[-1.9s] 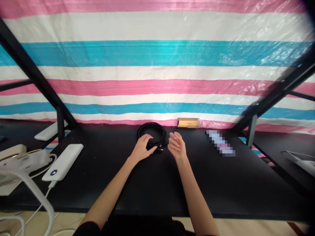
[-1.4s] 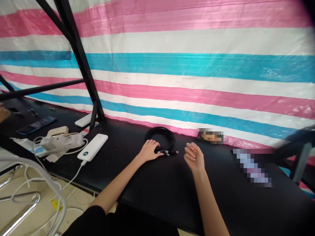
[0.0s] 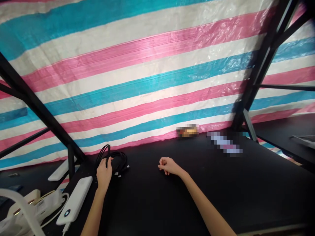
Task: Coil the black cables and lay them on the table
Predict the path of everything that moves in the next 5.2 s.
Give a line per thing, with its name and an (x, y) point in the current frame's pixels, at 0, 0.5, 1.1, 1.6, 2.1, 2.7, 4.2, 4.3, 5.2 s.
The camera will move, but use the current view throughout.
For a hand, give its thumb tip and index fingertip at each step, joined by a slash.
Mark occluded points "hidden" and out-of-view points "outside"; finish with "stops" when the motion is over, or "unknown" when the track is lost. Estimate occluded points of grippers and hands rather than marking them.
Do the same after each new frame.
single black cable with silver plugs: (103, 161) (108, 165) (154, 187) (154, 186) (154, 173) (145, 172) (160, 149) stops
left hand: (110, 159)/(112, 160) (122, 175)/(124, 174) (146, 168)/(144, 164) (141, 163)/(147, 166) (138, 162)/(142, 159) (130, 161)/(132, 167) (136, 163)/(135, 158) (137, 163)/(137, 160) (128, 163)/(133, 166)
right hand: (159, 167)/(161, 166) (158, 157)/(157, 159) (158, 168)/(156, 163) (158, 157)/(158, 157) (164, 149)/(164, 150) (162, 154)/(163, 151) (176, 144)/(173, 148) (171, 145)/(171, 151) (183, 141)/(178, 145)

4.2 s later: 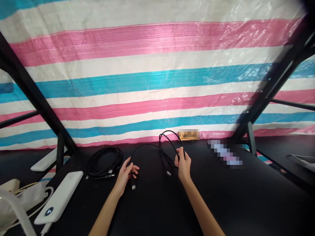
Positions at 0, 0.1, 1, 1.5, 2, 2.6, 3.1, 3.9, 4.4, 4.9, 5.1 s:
single black cable with silver plugs: (161, 151) (161, 152) (161, 153) (160, 153) (145, 167) (142, 168) (142, 168) (168, 156) (162, 153) stops
left hand: (135, 163)/(132, 157) (135, 163)/(134, 159) (126, 162)/(131, 165) (124, 162)/(128, 156) (128, 162)/(132, 158) (127, 164)/(132, 162) (126, 162)/(130, 160) (123, 163)/(128, 156) (122, 161)/(128, 158) (124, 160)/(126, 163) (124, 160)/(123, 167)
right hand: (181, 148)/(176, 152) (176, 149)/(174, 155) (188, 147)/(181, 150) (184, 148)/(184, 150) (155, 168)/(156, 168) (143, 192)/(147, 186) (143, 187)/(146, 184) (202, 151)/(194, 153) (189, 146)/(184, 151) (182, 148)/(179, 150) (182, 148)/(181, 152)

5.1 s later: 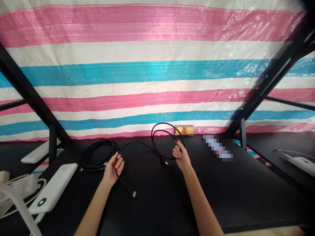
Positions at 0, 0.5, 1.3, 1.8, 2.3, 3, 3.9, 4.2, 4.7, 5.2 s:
single black cable with silver plugs: (157, 146) (156, 145) (155, 145) (156, 150) (156, 150) (152, 148) (166, 144) (171, 146) (177, 144) (175, 152)
left hand: (119, 153)/(118, 159) (114, 154)/(118, 150) (109, 154)/(117, 145) (108, 160)/(120, 150) (110, 155)/(119, 147) (113, 154)/(112, 152) (113, 154)/(111, 152) (109, 153)/(107, 152) (107, 152)/(106, 150) (103, 154)/(101, 150)
right hand: (178, 141)/(176, 145) (178, 141)/(173, 140) (177, 140)/(177, 139) (178, 144)/(187, 138) (180, 147)/(176, 144) (178, 140)/(173, 142) (204, 145)/(204, 138) (220, 149)/(218, 145) (234, 153)/(235, 150) (239, 146)/(235, 143)

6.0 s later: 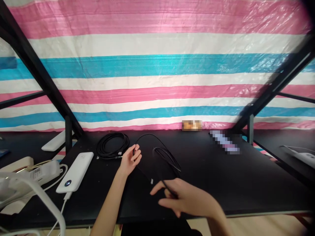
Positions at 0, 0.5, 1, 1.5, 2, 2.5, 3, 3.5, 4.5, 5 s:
single black cable with silver plugs: (160, 161) (157, 170) (157, 172) (165, 176) (168, 173) (164, 175) (166, 176) (171, 168) (167, 180) (175, 193)
left hand: (137, 147)/(138, 151) (149, 155)/(146, 151) (144, 147)/(147, 148) (145, 148)/(149, 150) (146, 148)/(151, 151) (149, 150)/(151, 153) (147, 149)/(149, 152) (146, 149)/(150, 151) (160, 165)/(157, 165) (163, 169)/(152, 187)
right hand: (161, 203)/(154, 196) (168, 170)/(161, 165) (170, 164)/(167, 165) (194, 155)/(192, 149) (192, 162)/(189, 158) (173, 163)/(171, 161) (169, 164)/(167, 162) (193, 158)/(187, 154) (192, 170)/(191, 161) (193, 178)/(202, 194)

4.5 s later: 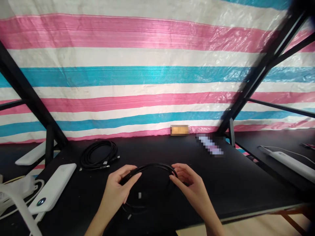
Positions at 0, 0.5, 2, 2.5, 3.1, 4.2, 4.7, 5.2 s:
single black cable with silver plugs: (147, 188) (151, 201) outside outside (158, 228) (159, 231) (153, 223) (147, 199)
left hand: (140, 172)/(139, 172) (138, 177)/(128, 197) (145, 210)/(143, 204) (153, 221)/(151, 200) (150, 199)/(142, 192) (138, 222)/outside (119, 212)/(122, 235) (135, 187)/(128, 209)
right hand: (172, 176)/(172, 166) (170, 184)/(180, 200) (173, 200)/(164, 193) (165, 210)/(160, 217) (171, 197)/(169, 201) (180, 198)/(176, 180) (170, 197)/(169, 183) (157, 184)/(152, 178)

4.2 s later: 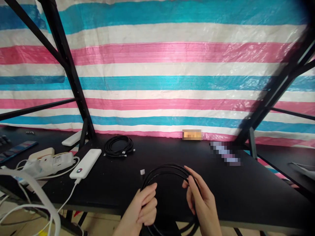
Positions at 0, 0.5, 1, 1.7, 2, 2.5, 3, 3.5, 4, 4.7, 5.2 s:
single black cable with silver plugs: (170, 198) (165, 192) (160, 179) (154, 151) (155, 150) (156, 153) (158, 153) (158, 166) (158, 168) (155, 169) (151, 158)
left hand: (155, 184)/(142, 204) (141, 177)/(141, 195) (151, 167)/(144, 184) (146, 142)/(141, 152) (144, 141)/(145, 151) (143, 143)/(148, 153) (147, 145)/(148, 154) (150, 148)/(148, 156) (149, 149)/(154, 156) (150, 152)/(150, 150) (141, 147)/(138, 153)
right hand: (189, 178)/(186, 167) (180, 179)/(180, 169) (169, 169)/(165, 164) (161, 148)/(160, 149) (161, 150)/(164, 151) (164, 154)/(165, 150) (166, 156)/(167, 151) (163, 150)/(162, 148) (163, 150)/(159, 152) (162, 151)/(158, 149) (158, 153)/(157, 150)

